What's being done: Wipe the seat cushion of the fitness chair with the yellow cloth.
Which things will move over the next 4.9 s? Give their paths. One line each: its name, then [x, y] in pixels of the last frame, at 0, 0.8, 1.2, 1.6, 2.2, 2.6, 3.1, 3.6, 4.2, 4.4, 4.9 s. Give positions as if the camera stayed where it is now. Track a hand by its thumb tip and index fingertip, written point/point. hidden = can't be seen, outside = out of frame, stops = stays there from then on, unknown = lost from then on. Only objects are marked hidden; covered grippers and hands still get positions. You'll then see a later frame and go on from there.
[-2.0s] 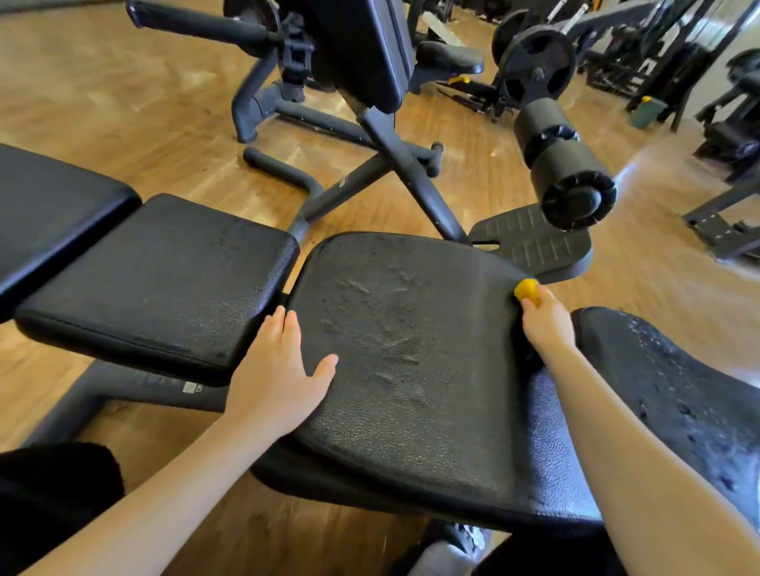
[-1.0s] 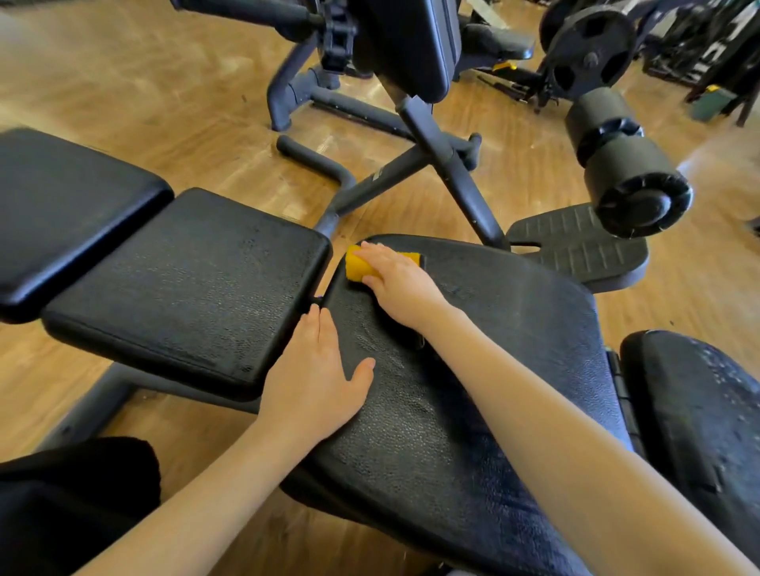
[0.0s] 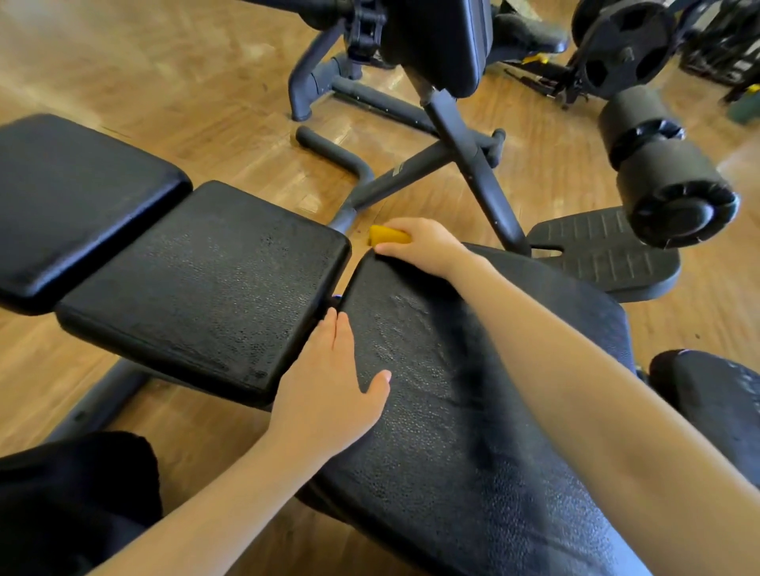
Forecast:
yellow cloth: [389, 236] [467, 238] [527, 247] [472, 239] [498, 244] [586, 273] [618, 300] [626, 366] [647, 449] [653, 487] [563, 572]
left hand: [389, 362]/[340, 296] [388, 363]/[347, 299] [390, 365]/[349, 300] [386, 364]/[349, 299] [387, 365]/[350, 300] [385, 367]/[351, 301] [384, 364]/[350, 302] [384, 362]/[349, 302] [379, 363]/[348, 306] [379, 371]/[353, 314] [407, 442]/[399, 379]
right hand: [376, 248]/[380, 239] [452, 247]/[456, 234] [510, 250]/[515, 252] [462, 247]/[465, 236] [487, 249]/[494, 244] [573, 277]/[574, 277] [609, 304]/[615, 300] [617, 377]/[626, 358] [636, 459]/[644, 420] [644, 506]/[654, 455] outside/[545, 516]

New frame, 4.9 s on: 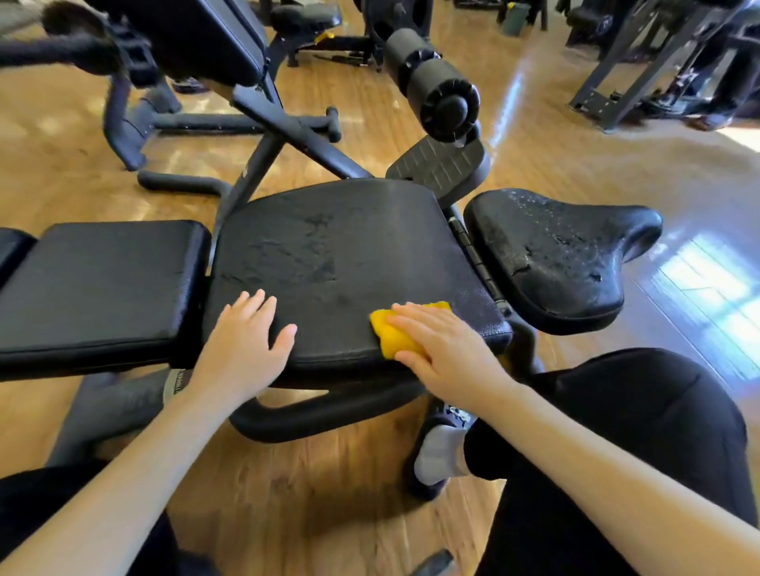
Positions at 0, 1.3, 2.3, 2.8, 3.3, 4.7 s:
yellow cloth: [404, 330] [479, 331] [274, 352] [229, 351] [302, 352] [302, 282]
left hand: [289, 319]/[271, 288] [282, 351]/[268, 305] [243, 383]/[221, 310] [226, 375]/[178, 307] [245, 377]/[171, 303] [302, 367]/[259, 293]
right hand: [393, 348]/[385, 308] [478, 348]/[461, 310] [274, 382]/[257, 332] [236, 371]/[217, 324] [311, 385]/[289, 337] [294, 298]/[280, 265]

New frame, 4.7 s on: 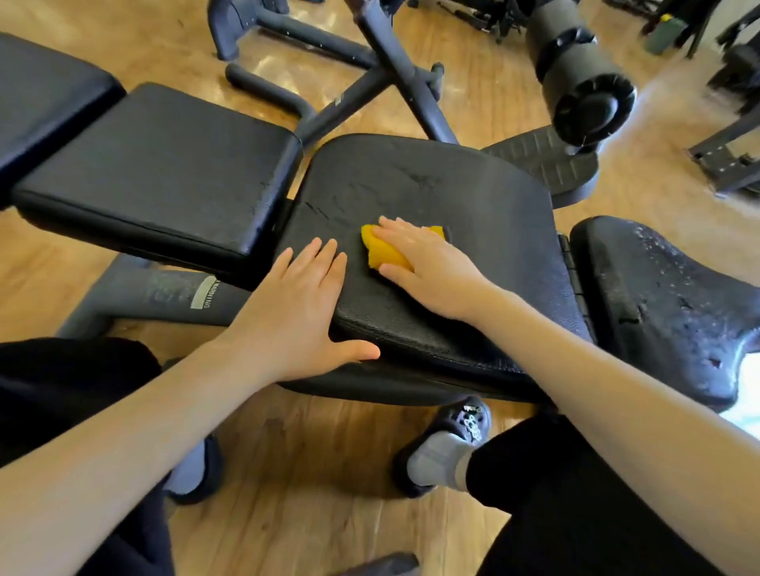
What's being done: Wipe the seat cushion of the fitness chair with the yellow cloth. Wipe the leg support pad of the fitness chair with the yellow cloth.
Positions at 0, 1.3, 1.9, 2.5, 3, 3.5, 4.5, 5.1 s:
yellow cloth: [392, 245] [452, 356] [569, 358] [611, 372] [643, 322] [611, 246] [663, 357] [623, 236]
left hand: [382, 345]/[348, 240] [438, 386]/[446, 289] [505, 347]/[470, 280] [572, 316]/[541, 265] [572, 281]/[548, 243] [571, 282]/[548, 241] [566, 282]/[548, 245] [563, 283]/[547, 246]
right hand: [379, 259]/[374, 216] [443, 383]/[443, 324] [560, 362]/[566, 326] [586, 358]/[606, 330] [632, 323]/[640, 289] [605, 249]/[608, 229] [630, 366]/[640, 333] [613, 236]/[615, 218]

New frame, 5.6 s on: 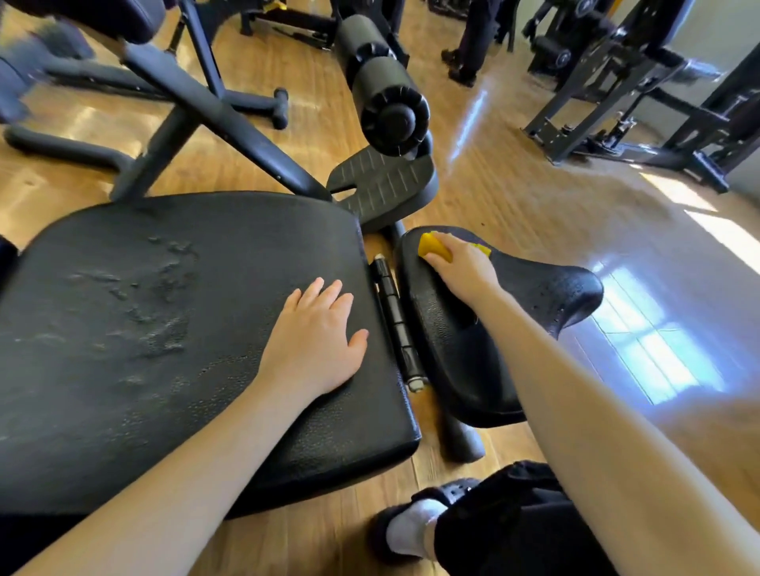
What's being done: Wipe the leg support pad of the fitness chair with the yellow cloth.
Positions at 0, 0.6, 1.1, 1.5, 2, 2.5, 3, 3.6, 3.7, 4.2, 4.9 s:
yellow cloth: [442, 247] [488, 371] [496, 324] [514, 314] [516, 318] [485, 300] [485, 268] [457, 229] [458, 225] [481, 308] [480, 265]
right hand: [427, 254]/[434, 232] [463, 381]/[469, 345] [477, 332]/[483, 301] [501, 315]/[505, 289] [504, 321]/[501, 296] [465, 306]/[473, 276] [469, 277]/[474, 261] [459, 235]/[456, 220] [459, 231]/[457, 218] [468, 325]/[458, 291] [468, 271]/[469, 247]

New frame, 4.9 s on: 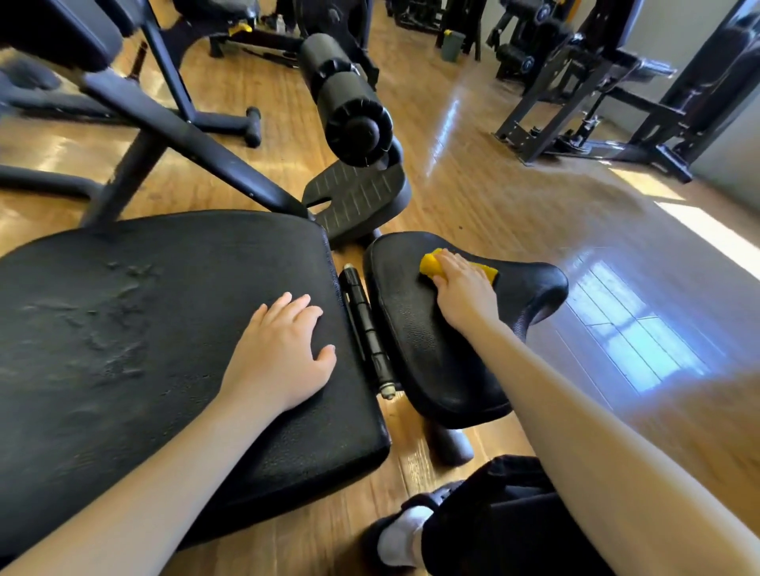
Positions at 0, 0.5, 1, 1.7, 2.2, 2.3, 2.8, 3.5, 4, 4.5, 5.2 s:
yellow cloth: [446, 267] [493, 295] [487, 305] [539, 275] [545, 336] [571, 320] [542, 321] [563, 298] [538, 348] [441, 393] [462, 394]
right hand: [434, 274]/[435, 250] [485, 309]/[474, 286] [479, 315]/[475, 287] [533, 279]/[561, 265] [539, 341]/[529, 349] [567, 316]/[553, 321] [527, 321]/[516, 315] [556, 292]/[547, 290] [533, 338]/[508, 344] [438, 409]/[432, 364] [461, 425]/[441, 377]

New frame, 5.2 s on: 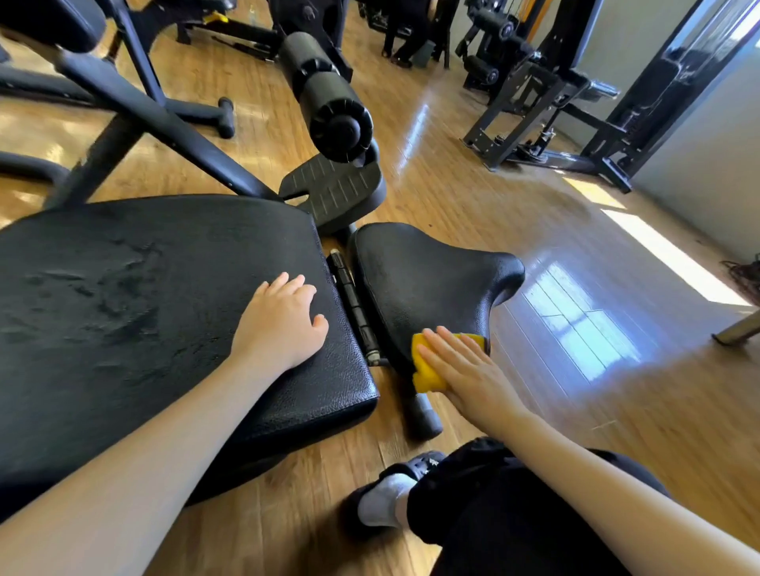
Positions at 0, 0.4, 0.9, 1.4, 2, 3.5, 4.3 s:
yellow cloth: [437, 360] [465, 354] [450, 362] [438, 363] [520, 309] [458, 244] [433, 232]
left hand: [321, 309]/[314, 280] [325, 313]/[314, 279] [327, 319]/[323, 282] [323, 320]/[321, 284] [323, 318]/[321, 285] [417, 286]/[399, 255] [418, 283]/[399, 254]
right hand: [435, 387]/[420, 345] [464, 367]/[447, 328] [456, 379]/[429, 351] [441, 381]/[414, 358] [510, 315]/[514, 286] [458, 242]/[464, 255] [433, 236]/[436, 249]

